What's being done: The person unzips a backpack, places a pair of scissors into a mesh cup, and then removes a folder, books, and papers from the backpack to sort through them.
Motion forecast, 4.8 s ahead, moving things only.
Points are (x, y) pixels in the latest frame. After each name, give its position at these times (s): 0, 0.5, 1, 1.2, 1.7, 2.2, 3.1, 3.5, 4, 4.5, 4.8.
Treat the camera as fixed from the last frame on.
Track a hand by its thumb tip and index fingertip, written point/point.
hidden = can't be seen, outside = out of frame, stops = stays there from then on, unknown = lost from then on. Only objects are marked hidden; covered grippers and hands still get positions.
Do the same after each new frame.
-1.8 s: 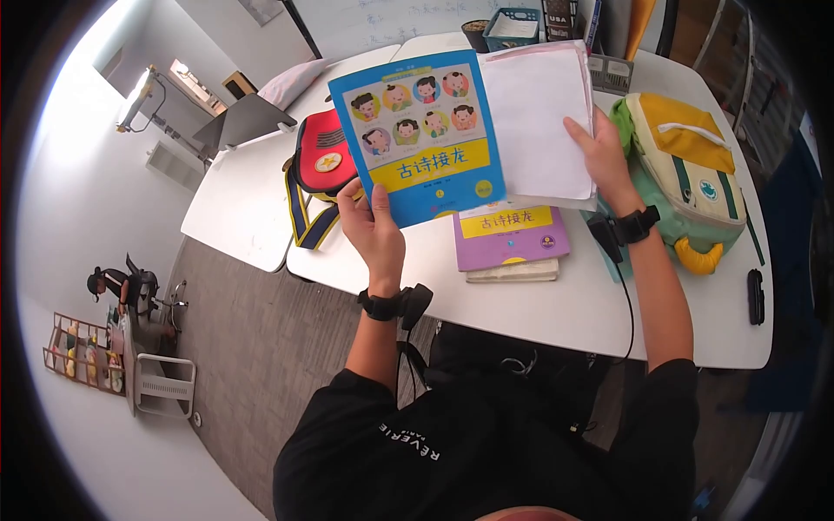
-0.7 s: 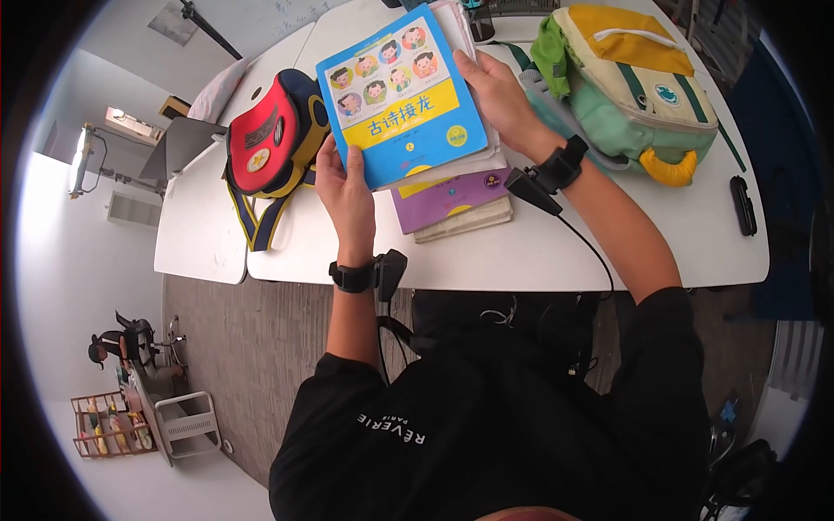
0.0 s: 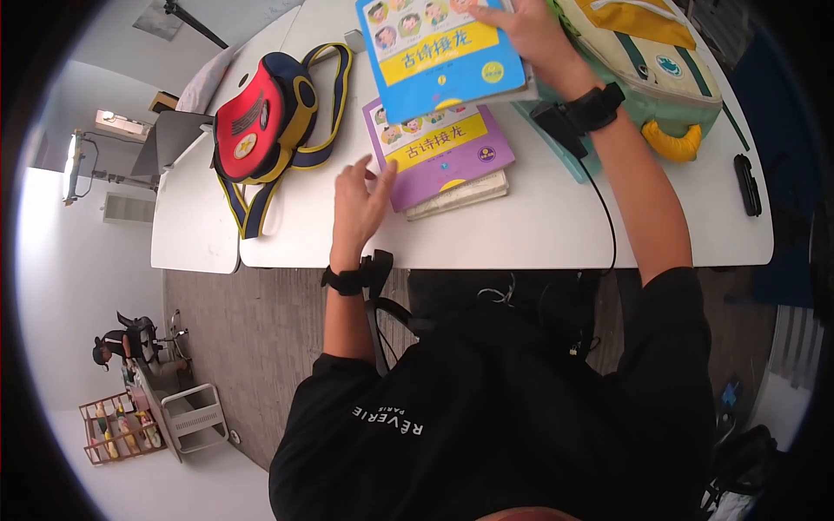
blue poetry book: (437, 42) outside outside outside outside outside outside (493, 63) (501, 72) (507, 53) (514, 50)
stack of white papers: (524, 91) outside (529, 41) outside outside outside outside (554, 7) (568, 22) hidden hidden
purple poetry book: (437, 141) (381, 155) (350, 152) (345, 147) (388, 130) (450, 84) (402, 100) (367, 154) (398, 164) (420, 159) (407, 158)
left hand: (394, 166)/(370, 161) (377, 186)/(364, 184) (380, 189)/(362, 178) (380, 189)/(359, 178) (381, 191)/(363, 177) (381, 184)/(366, 176) (386, 186)/(370, 174) (366, 193)/(356, 178) (386, 200)/(360, 166) (334, 181)/(366, 194) (329, 186)/(360, 187)
right hand: (472, 2)/outside outside outside outside outside outside outside (541, 43)/(532, 30) (551, 56)/(540, 41) (566, 55)/(539, 52) (573, 53)/(541, 42)

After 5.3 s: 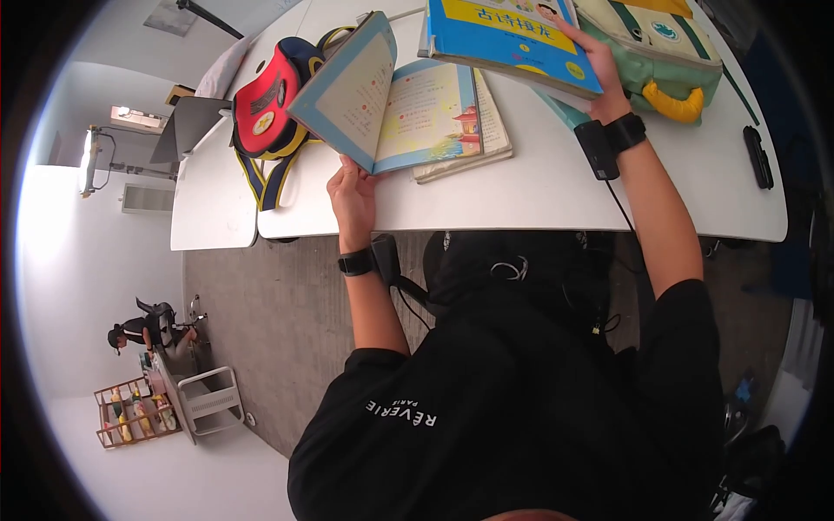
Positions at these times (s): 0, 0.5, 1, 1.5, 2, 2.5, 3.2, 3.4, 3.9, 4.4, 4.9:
purple poetry book: (397, 112) (405, 112) (408, 110) (422, 113) (413, 114) (401, 116) (402, 117) (404, 115) (422, 111) (429, 110) (430, 111)
left hand: (341, 157)/(367, 153) (352, 156)/(379, 156) (353, 156)/(379, 155) (357, 155)/(380, 155) (352, 156)/(374, 160) (357, 162)/(348, 146) (359, 162)/(359, 151) (362, 161)/(365, 152) (399, 165)/(380, 141) (405, 166)/(384, 143) (404, 166)/(386, 147)

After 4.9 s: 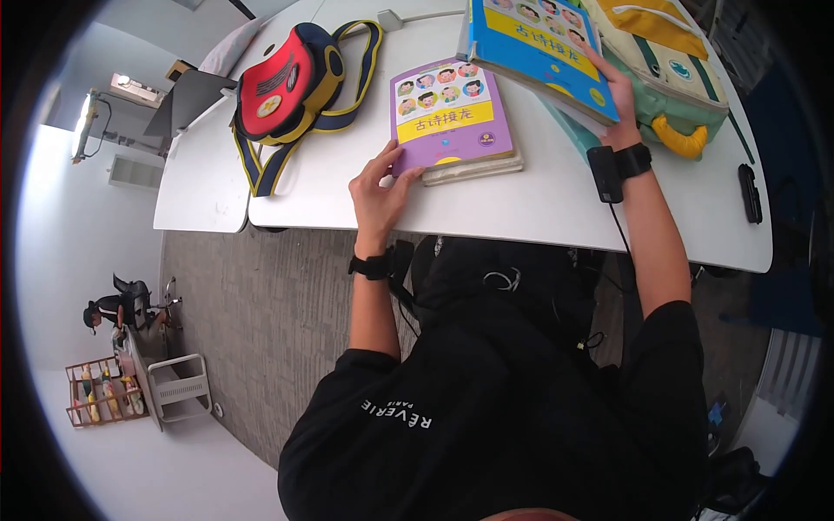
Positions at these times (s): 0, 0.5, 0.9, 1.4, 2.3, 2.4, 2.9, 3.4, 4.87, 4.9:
purple poetry book: (447, 116) (450, 116) (452, 112) (429, 117) (439, 116) (447, 116) (449, 111) (449, 111) (417, 91) (411, 92)
left hand: (415, 167)/(399, 146) (424, 168)/(405, 144) (447, 153)/(434, 132) (346, 162)/(350, 165) (410, 160)/(395, 141) (426, 163)/(410, 135) (411, 161)/(402, 149) (420, 165)/(429, 140) (384, 111)/(369, 110) (373, 109)/(358, 107)

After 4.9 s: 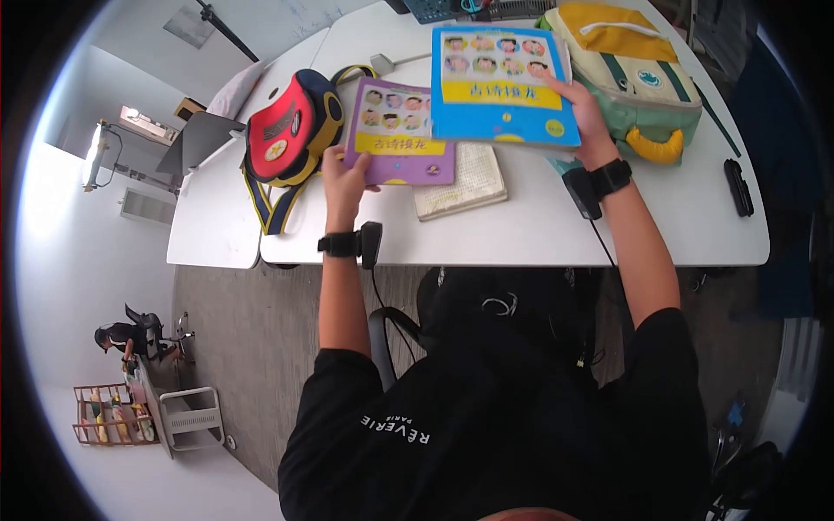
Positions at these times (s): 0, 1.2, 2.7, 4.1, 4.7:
blue poetry book: (500, 82) (405, 143) (433, 220) (433, 220) hidden
purple poetry book: (401, 134) (474, 138) (430, 140) (419, 149) (415, 151)
left hand: (368, 152)/(355, 151) (462, 204)/(443, 165) (372, 213)/(396, 193) (374, 210)/(400, 197) (373, 212)/(391, 188)
right hand: (547, 76)/(527, 73) (504, 107)/(490, 98) (508, 142)/(479, 106) (498, 132)/(479, 106) (503, 110)/(488, 119)

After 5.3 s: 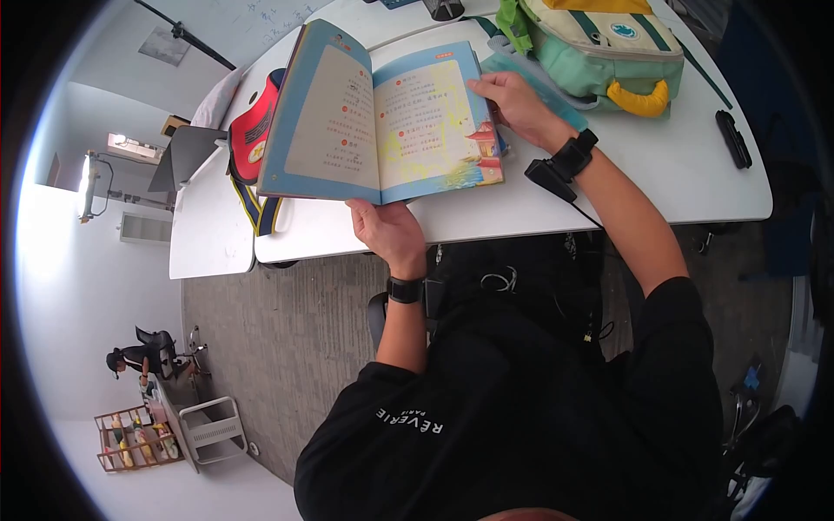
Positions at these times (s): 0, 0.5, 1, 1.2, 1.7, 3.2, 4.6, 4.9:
purple poetry book: (378, 130) (381, 130) (385, 131) (391, 131) (412, 126) (393, 129) (385, 130) (382, 131)
left hand: (345, 201)/(360, 172) (348, 201)/(355, 170) (350, 200)/(360, 170) (352, 197)/(370, 174) (363, 187)/(388, 181) (353, 198)/(379, 193) (348, 207)/(364, 184) (349, 207)/(364, 182)
right hand: (467, 81)/(464, 99) (467, 83)/(459, 95) (468, 83)/(459, 93) (467, 84)/(458, 81) (474, 78)/(458, 77) (470, 90)/(466, 63) stops

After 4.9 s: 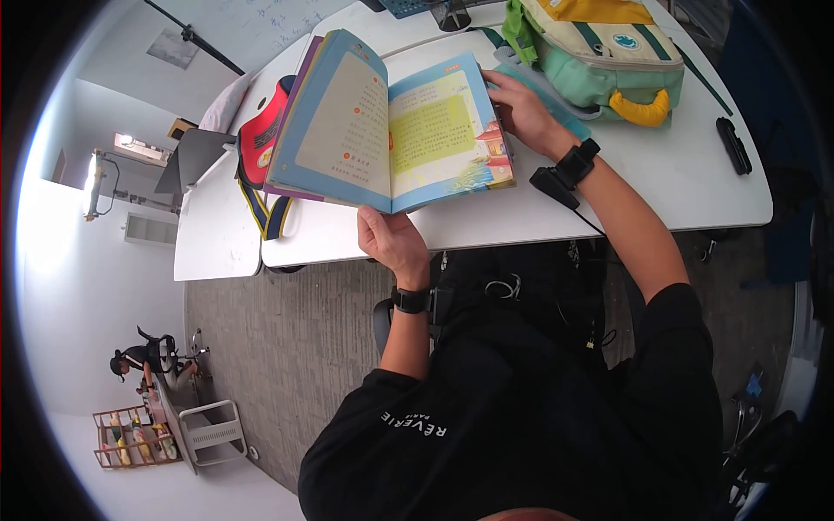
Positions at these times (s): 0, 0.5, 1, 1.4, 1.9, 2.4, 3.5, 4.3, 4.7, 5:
purple poetry book: (392, 138) (392, 138) (395, 140) (400, 138) (395, 138) (441, 91) (436, 118) (438, 114) (400, 118) (414, 113)
left hand: (359, 212)/(374, 188) (359, 211)/(376, 189) (363, 212)/(382, 193) (363, 209)/(389, 200) (363, 206)/(390, 201) (414, 147)/(409, 135) (419, 78)/(419, 71) (374, 57)/(395, 70) (333, 66)/(351, 74) (329, 58)/(360, 61)
right hand: (487, 89)/(470, 77) (480, 100)/(472, 68) (483, 86)/(466, 73) (493, 76)/(468, 71) (492, 72)/(466, 70) (463, 57)/(453, 46) (458, 56)/(462, 61) (455, 61)/(449, 41) (457, 62)/(440, 58) (469, 49)/(456, 49)

